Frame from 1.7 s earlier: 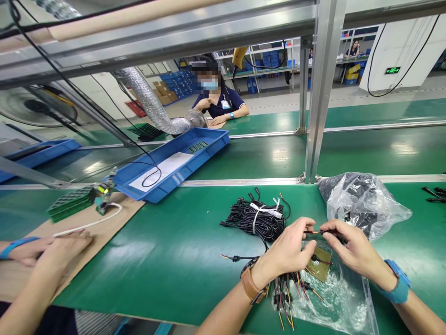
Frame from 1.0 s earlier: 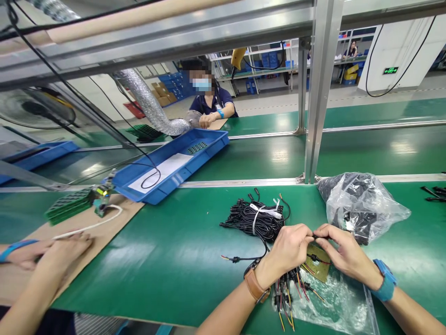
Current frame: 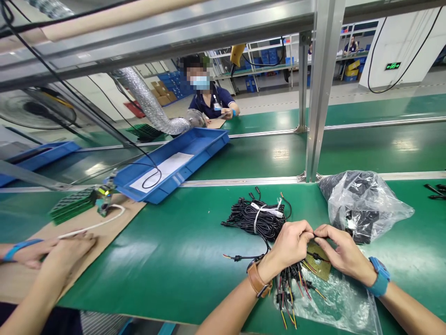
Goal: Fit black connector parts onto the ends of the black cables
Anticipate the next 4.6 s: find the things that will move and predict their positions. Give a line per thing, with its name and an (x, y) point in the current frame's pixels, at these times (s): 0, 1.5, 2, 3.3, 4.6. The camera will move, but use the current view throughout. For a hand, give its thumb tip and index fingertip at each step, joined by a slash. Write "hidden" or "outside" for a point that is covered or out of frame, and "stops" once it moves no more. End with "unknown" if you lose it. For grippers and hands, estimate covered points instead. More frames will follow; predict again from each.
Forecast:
left hand: (309, 234)/(311, 241) (307, 236)/(309, 242) (309, 236)/(309, 240) (296, 221)/(301, 221) (308, 245)/(304, 251)
right hand: (318, 238)/(316, 243) (316, 240)/(315, 242) (344, 217)/(345, 226) (346, 220)/(349, 228) (345, 221)/(344, 226)

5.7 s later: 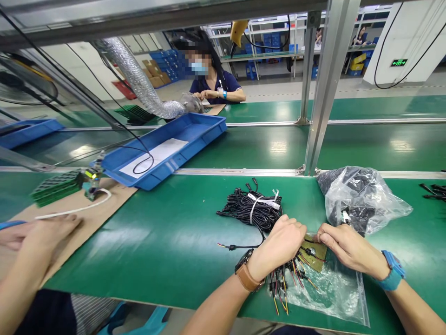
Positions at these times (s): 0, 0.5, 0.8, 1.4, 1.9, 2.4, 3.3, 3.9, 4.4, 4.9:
left hand: (301, 236)/(299, 242) (300, 237)/(299, 242) (307, 234)/(304, 235) (321, 238)/(322, 233) (314, 230)/(318, 233) (314, 229)/(319, 234) (314, 231)/(317, 232) (318, 234)/(316, 236) stops
right hand: (321, 236)/(322, 246) (320, 235)/(324, 246) (327, 223)/(325, 226) (323, 226)/(319, 222) (327, 224)/(321, 221) (326, 226)/(321, 222) (325, 229)/(320, 225) (324, 230)/(321, 226) stops

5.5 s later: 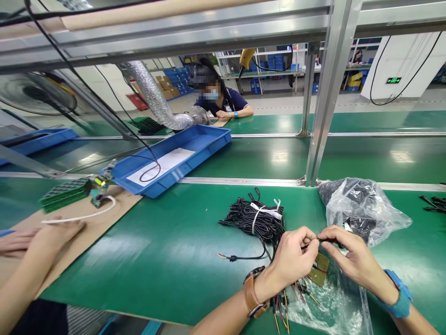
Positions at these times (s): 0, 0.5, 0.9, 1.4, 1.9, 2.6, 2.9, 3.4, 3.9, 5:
black cable with colored wire tips: (308, 245) (310, 237) (312, 239) (311, 239) (309, 237) stops
small black connector: (323, 240) (327, 234) (318, 239) (316, 239) (315, 239) (315, 236) (314, 240) (313, 238) (314, 240) (316, 236)
left hand: (315, 243)/(314, 248) (310, 242)/(310, 240) (310, 240)/(312, 247) (311, 239)/(313, 248) (308, 238)/(309, 245) (311, 237)/(310, 242) (308, 239)/(308, 247) stops
right hand: (324, 243)/(318, 242) (327, 238)/(323, 234) (321, 241)/(317, 241) (319, 243)/(312, 242) (318, 242)/(315, 243) (317, 241)/(315, 239) (316, 244)/(314, 246) (317, 243)/(315, 243) (314, 244)/(312, 245) (323, 242)/(319, 233)

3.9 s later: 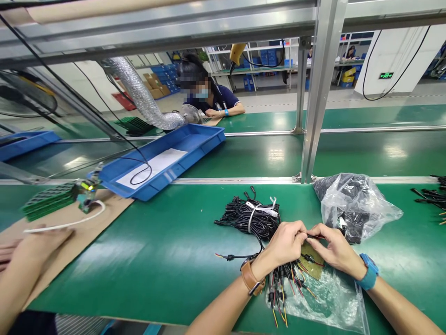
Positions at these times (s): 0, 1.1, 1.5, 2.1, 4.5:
tied black cable bundle with connectors: (252, 219) (252, 219) (252, 219) (252, 219) (404, 321)
black cable with colored wire tips: (305, 234) (304, 232) (286, 220) (296, 238) hidden
small black connector: (309, 236) (311, 232) (292, 220) (303, 239) hidden
left hand: (303, 235)/(303, 242) (306, 233)/(303, 240) (289, 218)/(285, 221) (301, 238)/(298, 242) unknown
right hand: (309, 240)/(307, 241) (318, 238)/(314, 229) (338, 220)/(329, 216) (341, 216)/(332, 213) unknown

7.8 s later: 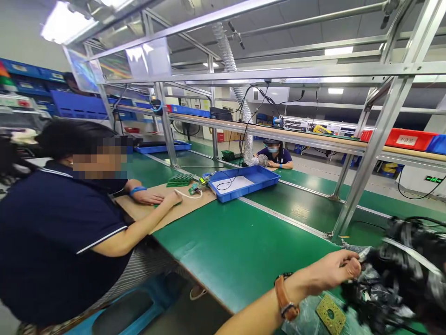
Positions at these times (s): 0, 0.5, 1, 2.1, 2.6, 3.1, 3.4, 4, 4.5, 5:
tied black cable bundle with bare ends: (403, 270) (312, 233) (291, 240) (282, 244) (283, 245) (278, 243) (275, 241) (278, 250) stops
left hand: (358, 267)/(363, 270) (302, 242)/(302, 223) (294, 242)/(294, 222) (310, 238)/(301, 235) (305, 281)/(304, 261) (287, 280)/(299, 263) (287, 257)/(291, 253) (303, 295)/(309, 272) (294, 303)/(293, 306) (307, 290)/(310, 295)

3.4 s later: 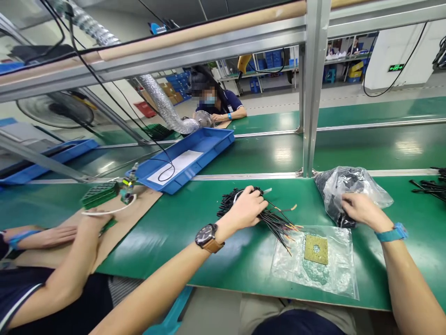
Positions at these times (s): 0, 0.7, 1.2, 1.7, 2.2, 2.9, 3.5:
tied black cable bundle with bare ends: (244, 206) (248, 214) stops
black cable with colored wire tips: hidden hidden hidden (289, 234) (294, 227) (296, 236) (297, 240)
small black connector: hidden hidden hidden hidden hidden (311, 218) (304, 230)
yellow square plate with hole: (316, 249) (316, 249) (316, 249) (316, 249) (314, 248) (302, 241) (302, 241)
left hand: (259, 216)/(262, 211) (283, 238)/(284, 219) (274, 251)/(274, 254) (285, 234)/(289, 236) (292, 216)/(294, 218) (293, 237)/(292, 239) (293, 236)/(290, 241)
right hand: (342, 199)/(345, 207) (338, 213)/(336, 209) (339, 217)/(340, 217) (344, 208)/(342, 204) (323, 239)/(318, 234) (310, 221)/(306, 219) (303, 230)/(304, 232)

